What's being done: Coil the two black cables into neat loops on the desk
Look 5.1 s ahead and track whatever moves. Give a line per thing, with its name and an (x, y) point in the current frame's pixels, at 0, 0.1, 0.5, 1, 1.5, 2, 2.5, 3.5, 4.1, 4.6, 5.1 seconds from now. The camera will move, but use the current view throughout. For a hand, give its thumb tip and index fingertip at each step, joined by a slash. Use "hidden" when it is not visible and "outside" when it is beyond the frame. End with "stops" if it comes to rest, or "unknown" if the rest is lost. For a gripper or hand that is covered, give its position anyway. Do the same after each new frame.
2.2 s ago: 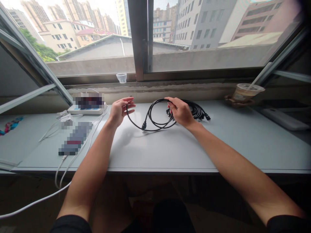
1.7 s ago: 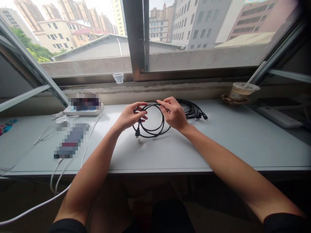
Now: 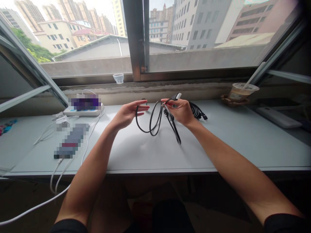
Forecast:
black HDMI cable: (158, 120) (157, 121) (144, 128) (146, 124) (142, 119) (146, 123) (145, 120) (146, 125) (145, 122) (149, 120) (148, 119)
left hand: (141, 114)/(147, 102) (143, 112)/(145, 100) (139, 102)/(142, 105) (140, 114)/(142, 109) (137, 110)/(137, 109) (139, 110)/(137, 107) (139, 112)/(138, 114) (149, 117)/(149, 116) (150, 118)/(149, 105) (152, 110)/(145, 106) (145, 111)/(145, 107)
right hand: (164, 105)/(161, 102) (162, 106)/(160, 102) (156, 108)/(155, 104) (161, 107)/(160, 103) (162, 107)/(161, 103) (163, 104)/(162, 103) (163, 111)/(157, 112) (155, 117)/(149, 119) (145, 126)/(149, 126) (155, 113)/(154, 116) (164, 110)/(166, 112)

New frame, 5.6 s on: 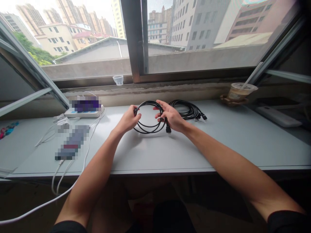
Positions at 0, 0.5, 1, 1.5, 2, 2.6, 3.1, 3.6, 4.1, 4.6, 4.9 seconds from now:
black HDMI cable: (150, 117) (158, 123) (158, 132) (148, 121) hidden (154, 123) (155, 127) (145, 113) stops
black HDMI cable: (185, 108) (185, 108) (185, 108) (185, 108) (185, 108) (185, 108) (185, 108) (181, 108) (180, 108) (155, 121) (151, 122)
left hand: (142, 113)/(140, 111) (144, 118)/(148, 117) (155, 117)/(153, 118) (142, 107)/(142, 102) (140, 104)/(143, 105) (146, 107)/(148, 104) (148, 116)/(155, 108) (140, 107)/(142, 104) (149, 105)/(151, 101) (156, 110)/(156, 107) (152, 112)/(151, 105)
right hand: (159, 115)/(157, 102) (161, 105)/(162, 107) (153, 111)/(158, 116) (154, 110)/(157, 109) (156, 110)/(157, 111) (154, 109)/(154, 114) (152, 108)/(152, 115) (186, 102)/(186, 99) (182, 95)/(184, 95) (160, 104)/(161, 105) (158, 109)/(158, 107)

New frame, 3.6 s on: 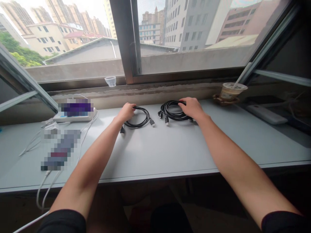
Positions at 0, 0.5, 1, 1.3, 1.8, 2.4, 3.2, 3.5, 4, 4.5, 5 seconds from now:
black HDMI cable: (174, 109) (173, 110) (147, 125) (143, 127) (140, 121) (142, 120) (136, 119) (136, 118) (137, 118) (138, 125) (138, 126)
left hand: (134, 110)/(136, 106) (143, 107)/(145, 103) (148, 113)/(149, 109) (145, 116)/(144, 108) (138, 110)/(137, 107) (120, 100)/(124, 100) (92, 96)/(98, 91) (93, 95)/(89, 87) (102, 96)/(102, 95) (137, 107)/(133, 107) (143, 121)/(143, 105)
right hand: (179, 103)/(179, 100) (175, 96)/(177, 97) (153, 107)/(154, 107) (151, 112)/(151, 109) (155, 105)/(155, 101) (166, 106)/(160, 105) (172, 100)/(174, 99) (174, 103)/(171, 102) (173, 105)/(165, 104) (157, 114)/(151, 118) (148, 124)/(150, 126)

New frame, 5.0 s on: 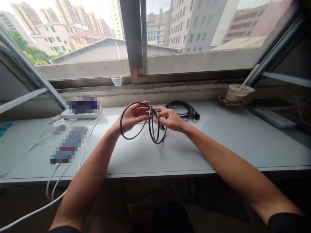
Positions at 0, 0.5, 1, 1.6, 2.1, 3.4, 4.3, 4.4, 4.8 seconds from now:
black HDMI cable: (145, 123) (149, 125) (149, 115) (155, 124) (155, 130) (146, 122) (147, 119) (146, 119) (148, 122)
left hand: (150, 119)/(150, 103) (143, 117)/(145, 103) (137, 106)/(138, 108) (143, 116)/(150, 111) (149, 113)/(149, 121) (140, 110)/(145, 103) (142, 105)/(147, 103) (142, 105)/(148, 103) (145, 110)/(149, 104)
right hand: (154, 122)/(156, 124) (165, 115)/(165, 117) (163, 116)/(160, 99) (161, 104)/(161, 108) (157, 109)/(158, 113) (155, 111)/(151, 104) (158, 109)/(157, 108) (157, 110)/(155, 108) (155, 110)/(149, 104)

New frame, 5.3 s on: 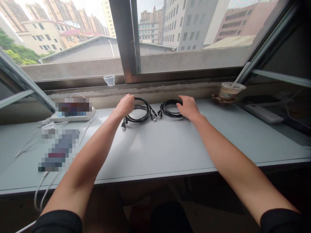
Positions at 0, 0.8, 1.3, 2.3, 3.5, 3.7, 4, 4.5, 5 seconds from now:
black HDMI cable: (173, 108) (166, 106) (142, 125) (141, 125) (146, 127) (147, 123) (147, 122) (144, 124) (147, 126)
left hand: (133, 104)/(136, 102) (144, 103)/(145, 98) (144, 112)/(144, 101) (136, 107)/(140, 106) (142, 113)/(142, 109) (141, 112)/(140, 108) (140, 111)/(140, 108) (136, 107)/(137, 108) (134, 108)/(135, 100)
right hand: (177, 103)/(177, 97) (173, 98)/(170, 91) (152, 115)/(151, 110) (152, 111)/(152, 112) (157, 111)/(149, 109) (168, 105)/(159, 101) (171, 103)/(166, 98) (162, 105)/(161, 104) (162, 104)/(161, 104)

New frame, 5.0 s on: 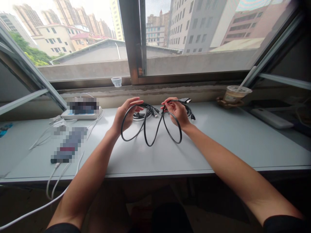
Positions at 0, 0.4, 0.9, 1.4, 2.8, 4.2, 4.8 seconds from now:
black HDMI cable: (151, 125) (153, 125) (147, 122) (142, 120) (140, 119) (146, 125) (143, 124)
left hand: (139, 107)/(140, 100) (137, 106)/(137, 105) (132, 107)/(128, 104) (127, 104)/(122, 101) (124, 104)/(119, 101) (149, 119)/(147, 110) (145, 118)/(150, 109)
right hand: (166, 104)/(165, 105) (165, 106)/(168, 101) (165, 108)/(164, 107) (169, 103)/(169, 102) (170, 108)/(166, 107) (147, 123)/(149, 122) (159, 120)/(163, 122)

